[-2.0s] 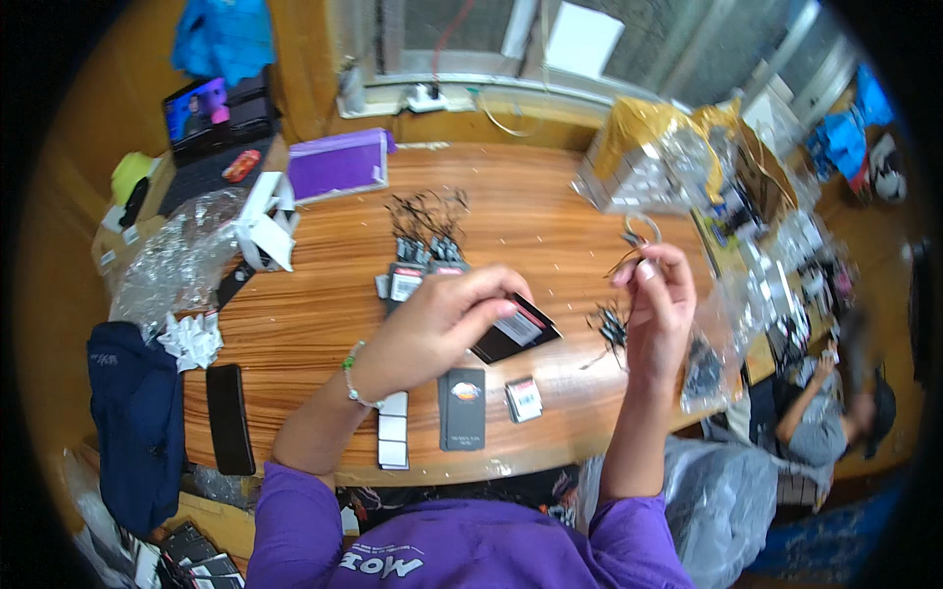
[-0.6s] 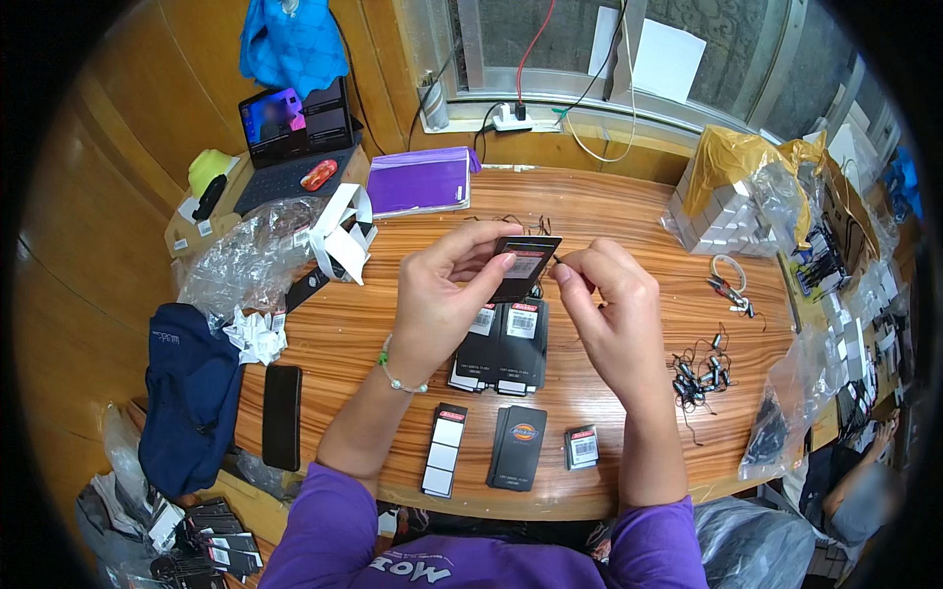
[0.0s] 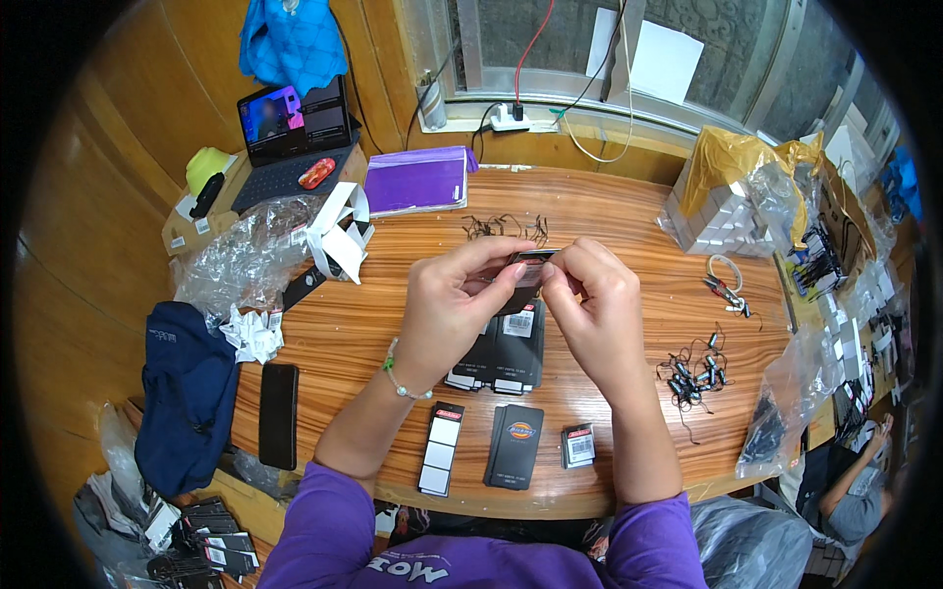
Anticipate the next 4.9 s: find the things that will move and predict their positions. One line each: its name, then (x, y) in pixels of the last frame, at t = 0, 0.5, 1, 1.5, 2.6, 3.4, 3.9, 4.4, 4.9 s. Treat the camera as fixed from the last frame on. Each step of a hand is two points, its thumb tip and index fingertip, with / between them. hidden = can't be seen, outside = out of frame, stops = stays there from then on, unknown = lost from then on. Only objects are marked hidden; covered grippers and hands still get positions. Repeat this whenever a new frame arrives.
black hang tag set with barcode label: (520, 283) (522, 279) (534, 259) (525, 256) (496, 251) (511, 254) (528, 268) (767, 283) (162, 70)
black tag string with plastic seal: (547, 262) (544, 263) (525, 276) (517, 276) (580, 291) (579, 246) (553, 286) (628, 208) (612, 288)
left hand: (520, 269)/(528, 243) (521, 272)/(528, 243) (517, 276)/(525, 248) (509, 269)/(520, 244) (484, 243)/(482, 195) (502, 240)/(503, 204) (529, 249)/(532, 223) (745, 252)/(806, 198) (110, 100)/(91, 111)
right hand: (549, 275)/(554, 277) (548, 272)/(557, 276) (538, 269)/(534, 278) (530, 265)/(522, 281) (591, 235)/(575, 256) (583, 239)/(575, 261) (555, 256)/(556, 266) (642, 229)/(629, 204) (611, 211)/(593, 223)

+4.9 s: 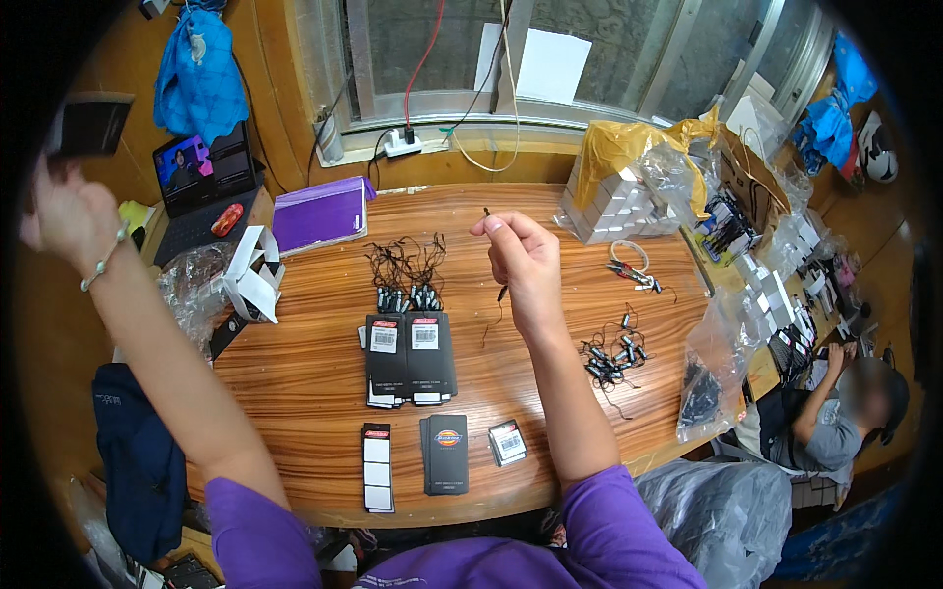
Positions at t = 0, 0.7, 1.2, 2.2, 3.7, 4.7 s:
black hang tag set with barcode label: (91, 127) (92, 206) (83, 179) (411, 279) (410, 278) (456, 328)
black tag string with plastic seal: (501, 290) (507, 289) (512, 288) hidden hidden (474, 315)

